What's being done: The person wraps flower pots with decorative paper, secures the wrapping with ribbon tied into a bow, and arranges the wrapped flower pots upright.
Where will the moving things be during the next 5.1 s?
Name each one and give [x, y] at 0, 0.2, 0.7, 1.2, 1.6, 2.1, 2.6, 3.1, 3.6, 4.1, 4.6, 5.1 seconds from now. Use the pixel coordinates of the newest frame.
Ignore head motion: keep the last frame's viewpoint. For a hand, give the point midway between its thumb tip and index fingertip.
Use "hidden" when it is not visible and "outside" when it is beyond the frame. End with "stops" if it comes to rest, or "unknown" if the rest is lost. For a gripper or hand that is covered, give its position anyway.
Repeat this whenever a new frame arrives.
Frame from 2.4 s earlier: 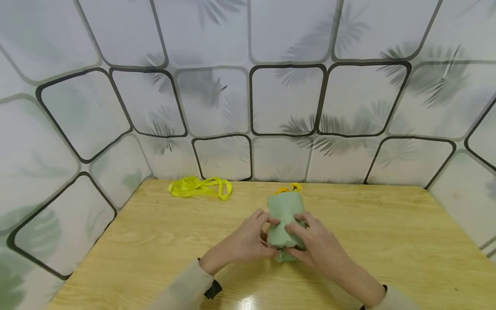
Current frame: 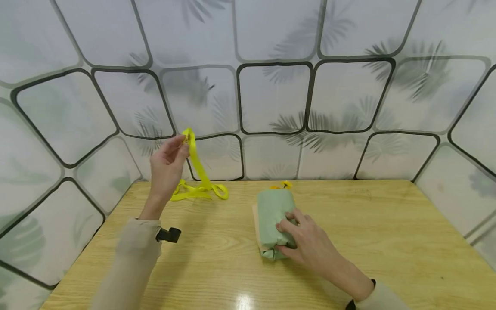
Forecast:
yellow ribbon: [201, 177] [205, 190] [212, 195] [219, 188] [229, 189] [229, 189] [229, 189] [229, 189] [229, 189] [232, 189] [233, 189] [245, 189]
left hand: [188, 143] [209, 162] [225, 162] [282, 163] [278, 172] [271, 227] [277, 239] [285, 236] stops
right hand: [276, 240] [276, 240] [276, 240] [277, 239] [277, 240] [278, 237] [284, 236] [298, 216] [318, 181] [313, 179] [321, 187] [353, 198]

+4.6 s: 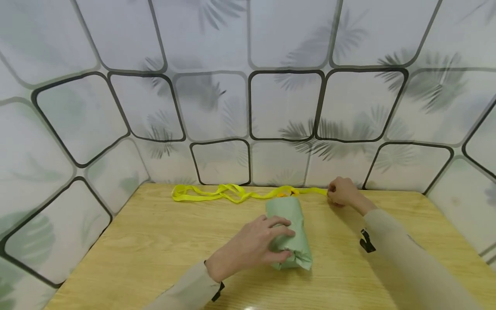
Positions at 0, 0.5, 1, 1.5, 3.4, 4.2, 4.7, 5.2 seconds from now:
yellow ribbon: [243, 194] [254, 195] [273, 193] [278, 193] [279, 192] [279, 192] [277, 192] [262, 193]
left hand: [293, 244] [293, 244] [293, 244] [292, 244] [287, 243] [269, 217] [249, 201] [219, 173]
right hand: [329, 195] [362, 208] [393, 213] [400, 215] [364, 207] [283, 244] stops

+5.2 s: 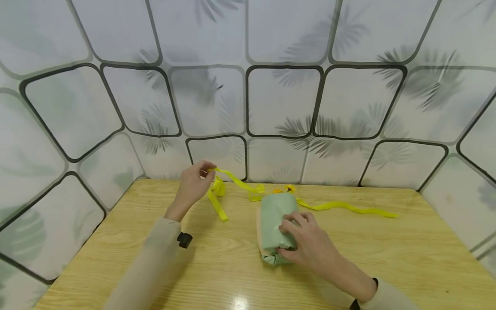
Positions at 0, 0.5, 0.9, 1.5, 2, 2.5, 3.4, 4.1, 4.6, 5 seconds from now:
flower pot wrapped in green paper: [277, 225] [278, 225] [278, 225] [278, 225] [280, 225] [282, 226] [264, 190] [264, 195] [264, 196] [265, 206]
yellow ribbon: [259, 190] [256, 197] [254, 199] [213, 209] stops
left hand: [216, 169] [183, 189] [167, 193] [239, 226] [275, 237] [273, 236] [254, 192] [255, 196] [256, 199] [257, 210]
right hand: [279, 242] [279, 241] [279, 241] [278, 240] [278, 241] [285, 233] [271, 196] [271, 198] [269, 201] [272, 212]

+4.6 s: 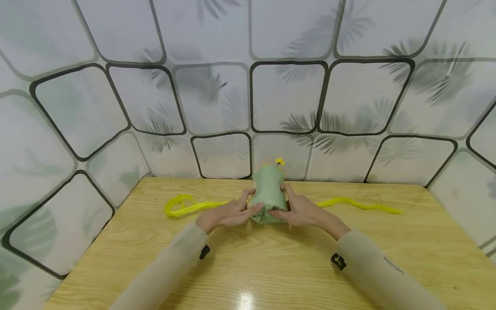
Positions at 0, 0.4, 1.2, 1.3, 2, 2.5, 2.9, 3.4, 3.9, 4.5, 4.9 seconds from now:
flower pot wrapped in green paper: [269, 194] [270, 203] [277, 223] [277, 223] [277, 222] [274, 222] stops
yellow ribbon: [217, 204] [217, 204] [217, 204] [217, 204] [217, 204] [217, 204] [232, 234] [232, 231] [232, 231] [231, 233] [236, 231]
left hand: [260, 197] [262, 207] [268, 227] [269, 228] [270, 228] [259, 221] [209, 227] [203, 235] [207, 219] [227, 190] [272, 186]
right hand: [274, 198] [277, 209] [283, 231] [285, 231] [274, 240] stops

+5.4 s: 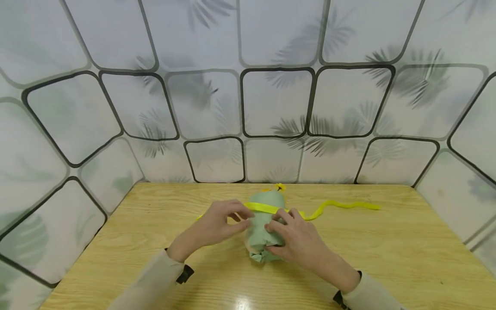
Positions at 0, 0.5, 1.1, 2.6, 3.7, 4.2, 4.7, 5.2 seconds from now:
left hand: [254, 221] [264, 244] [270, 242] stops
right hand: [266, 241] [267, 238] [283, 228] [288, 215] [310, 218] [321, 219] [327, 220] [337, 221]

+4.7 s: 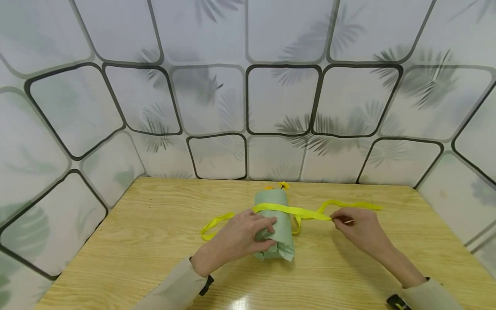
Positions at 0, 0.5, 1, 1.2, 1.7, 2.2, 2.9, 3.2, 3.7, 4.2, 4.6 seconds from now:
right hand: [330, 219] [339, 221] [344, 220] [347, 219] [356, 219] [367, 222] [383, 223] [391, 221] [377, 219] [303, 219] [293, 223]

